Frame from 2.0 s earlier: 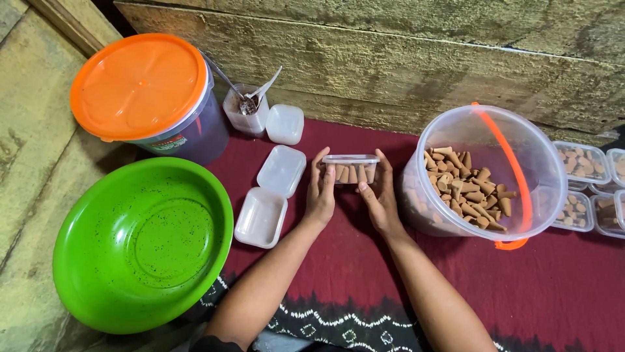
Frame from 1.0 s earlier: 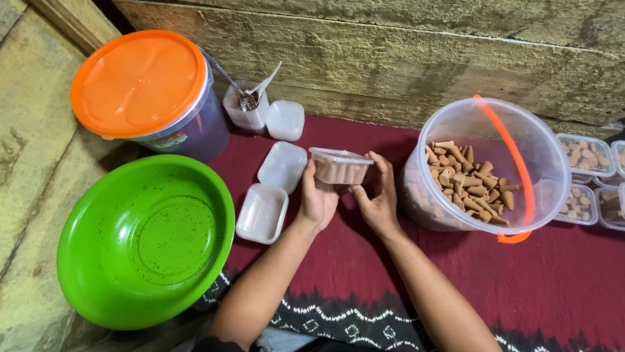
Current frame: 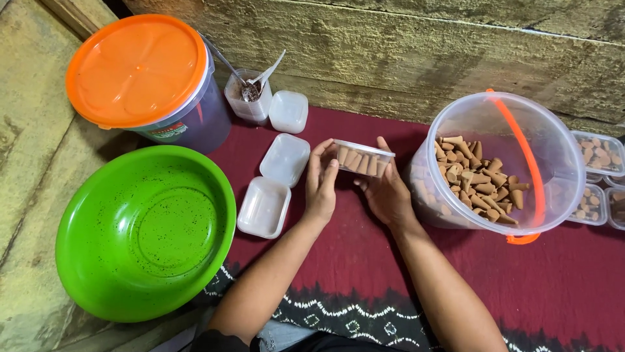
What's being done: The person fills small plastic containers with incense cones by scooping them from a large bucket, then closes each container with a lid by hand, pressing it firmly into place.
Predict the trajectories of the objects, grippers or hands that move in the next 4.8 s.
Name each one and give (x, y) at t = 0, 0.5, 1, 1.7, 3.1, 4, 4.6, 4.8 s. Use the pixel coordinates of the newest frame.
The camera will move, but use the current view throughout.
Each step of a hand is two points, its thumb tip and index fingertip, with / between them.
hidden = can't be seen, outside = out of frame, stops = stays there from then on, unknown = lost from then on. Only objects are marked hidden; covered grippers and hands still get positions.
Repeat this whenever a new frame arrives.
small clear container of incense cones: (362, 161) (365, 165) (364, 168) (358, 169) (360, 161) (356, 233) stops
clear rectangular plastic lid: (364, 148) (367, 151) (365, 158) (359, 155) (360, 156) (358, 231) stops
left hand: (336, 163)/(332, 139) (340, 166)/(331, 143) (368, 179)/(343, 139) (342, 159)/(332, 138) (347, 182)/(338, 136) (344, 249)/(327, 191) (342, 250)/(339, 224) (341, 249)/(336, 226)
right hand: (391, 166)/(382, 139) (402, 159)/(378, 140) (386, 161)/(381, 142) (388, 161)/(377, 144) (376, 177)/(382, 136) (336, 227)/(336, 214) (333, 222)/(336, 213) (333, 222)/(336, 215)

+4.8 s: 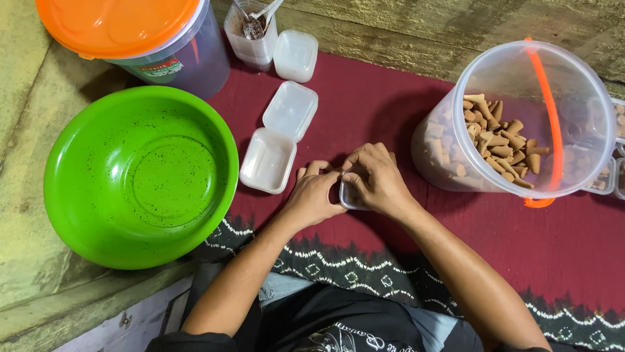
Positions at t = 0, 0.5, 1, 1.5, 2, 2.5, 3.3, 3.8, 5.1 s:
clear rectangular plastic lid: (364, 190) (366, 191) (368, 189) (369, 190) (369, 186) (367, 189) (421, 219) (426, 213) (437, 216)
large clear bucket with orange handle: (520, 122) (520, 122) (520, 122) (520, 122) (520, 122) (520, 122) (520, 122) (520, 122) (504, 144)
left hand: (345, 206)/(342, 183) (346, 209)/(344, 184) (342, 208)/(339, 190) (339, 206)/(338, 191) (347, 208)/(347, 168) (355, 210)/(357, 147) (356, 212)/(357, 153) (383, 173)/(392, 155) (464, 156)/(471, 150)
right hand: (341, 178)/(345, 170) (350, 180)/(346, 181) (345, 211)/(343, 204) (344, 211)/(345, 207) (382, 179)/(385, 156) (376, 170)/(385, 168) (437, 207)/(433, 202) (443, 210)/(438, 206) (599, 111)/(595, 96)

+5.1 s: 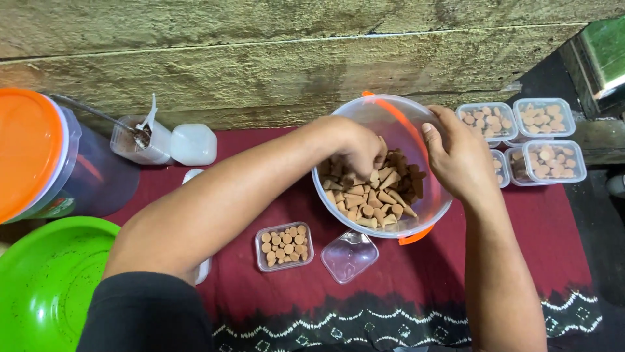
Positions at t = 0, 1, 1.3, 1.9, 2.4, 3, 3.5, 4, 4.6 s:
brown incense cone: hidden hidden hidden hidden hidden (231, 214) (242, 264) (252, 266) (269, 262)
left hand: (358, 186)/(367, 176) (384, 159)/(389, 145) (381, 167)/(380, 165) (358, 169)/(359, 167) (354, 172)/(361, 161) (233, 229)/(235, 214) (247, 268)/(247, 261) (252, 270)/(252, 271) (265, 268)/(266, 262)
right hand: (427, 126)/(426, 110) (429, 126)/(427, 110) (428, 127)/(427, 111) (424, 131)/(430, 113) (423, 134)/(431, 111) (459, 148)/(447, 129) (293, 251)/(271, 254) (278, 248)/(259, 254) (284, 252)/(265, 254)

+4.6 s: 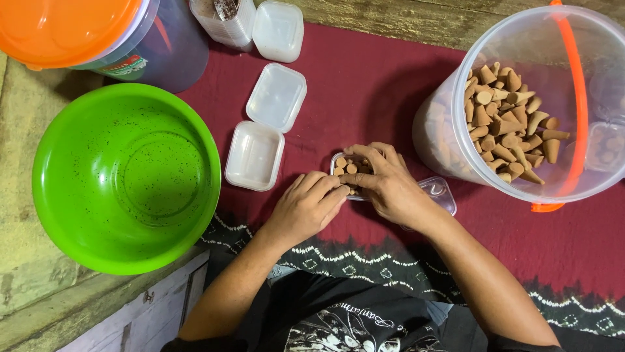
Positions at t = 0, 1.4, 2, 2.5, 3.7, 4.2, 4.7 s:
left hand: (344, 195)/(346, 189) (348, 206)/(357, 180) (362, 202)/(372, 184) (366, 190)/(375, 179) (368, 179)/(393, 142) (391, 94)/(374, 110) (521, 103)/(505, 104)
right hand: (365, 183)/(343, 180) (401, 197)/(390, 189) (396, 196)/(387, 190) (398, 198)/(386, 185) (398, 206)/(387, 197) outside outside

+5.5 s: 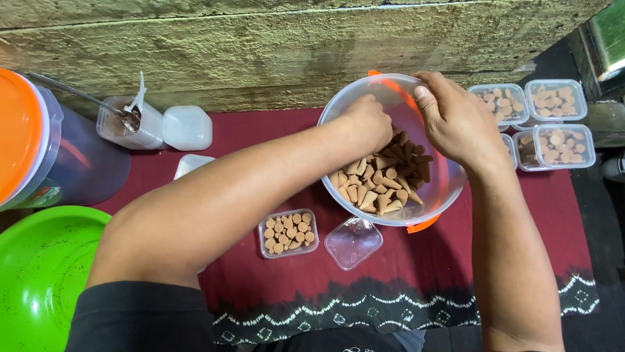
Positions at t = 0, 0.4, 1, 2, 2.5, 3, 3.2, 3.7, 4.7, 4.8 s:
clear rectangular plastic lid: (353, 242) (353, 242) (353, 242) (353, 242) (353, 242) (353, 242) (350, 243) (344, 238) (343, 245) (332, 248)
large clear bucket with orange handle: (394, 150) (392, 150) (400, 137) (410, 136) (403, 140) (398, 135) stops
brown incense cone: hidden (377, 145) (270, 234) (290, 245) (292, 244) hidden hidden hidden hidden hidden
left hand: (368, 130)/(368, 136) (367, 153)/(376, 151) (278, 237)/(273, 229) (289, 254)/(293, 243) (290, 258)/(289, 241) (289, 250)/(287, 230) (288, 249)/(287, 232) (289, 253)/(293, 240) (277, 263)/(256, 220) (278, 268)/(252, 215)
right hand: (422, 90)/(419, 80) (425, 92)/(419, 81) (419, 86)/(427, 73) (425, 85)/(428, 69) (454, 96)/(441, 81) (341, 258)/(325, 229) (351, 269)/(331, 230) (305, 251)/(293, 233) (341, 275)/(323, 221) (332, 280)/(322, 213)

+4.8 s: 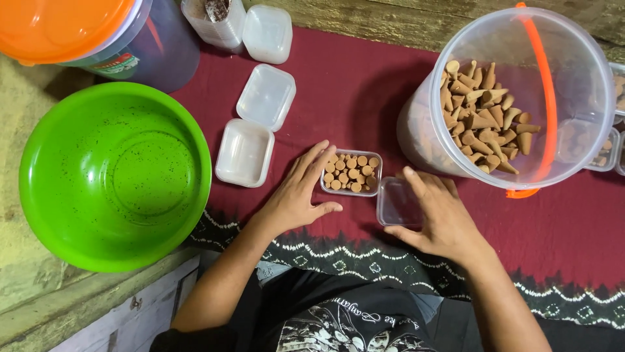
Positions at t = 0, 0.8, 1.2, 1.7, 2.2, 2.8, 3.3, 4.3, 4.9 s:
small clear container of incense cones: (352, 173) (352, 173) (352, 173) (352, 173) (352, 173) (352, 173) (352, 173) (352, 173) (348, 146)
clear rectangular plastic lid: (404, 202) (351, 173) (353, 174) (352, 157) (347, 184) (348, 173) (349, 174) (348, 175) (346, 148)
left hand: (340, 207)/(332, 147) (330, 204)/(326, 134) (332, 204)/(327, 138) (326, 164)/(330, 134) (330, 170)/(334, 132) (329, 183)/(330, 147) (329, 181)/(336, 149) (340, 194)/(346, 150) (334, 172)/(310, 113)
right hand: (390, 234)/(407, 164) (356, 211)/(387, 138) (368, 206)/(412, 134) (371, 187)/(416, 113) (361, 174)/(379, 119) (372, 161)/(362, 148) (381, 159)/(367, 142) (358, 190)/(364, 147) (364, 180)/(392, 117)

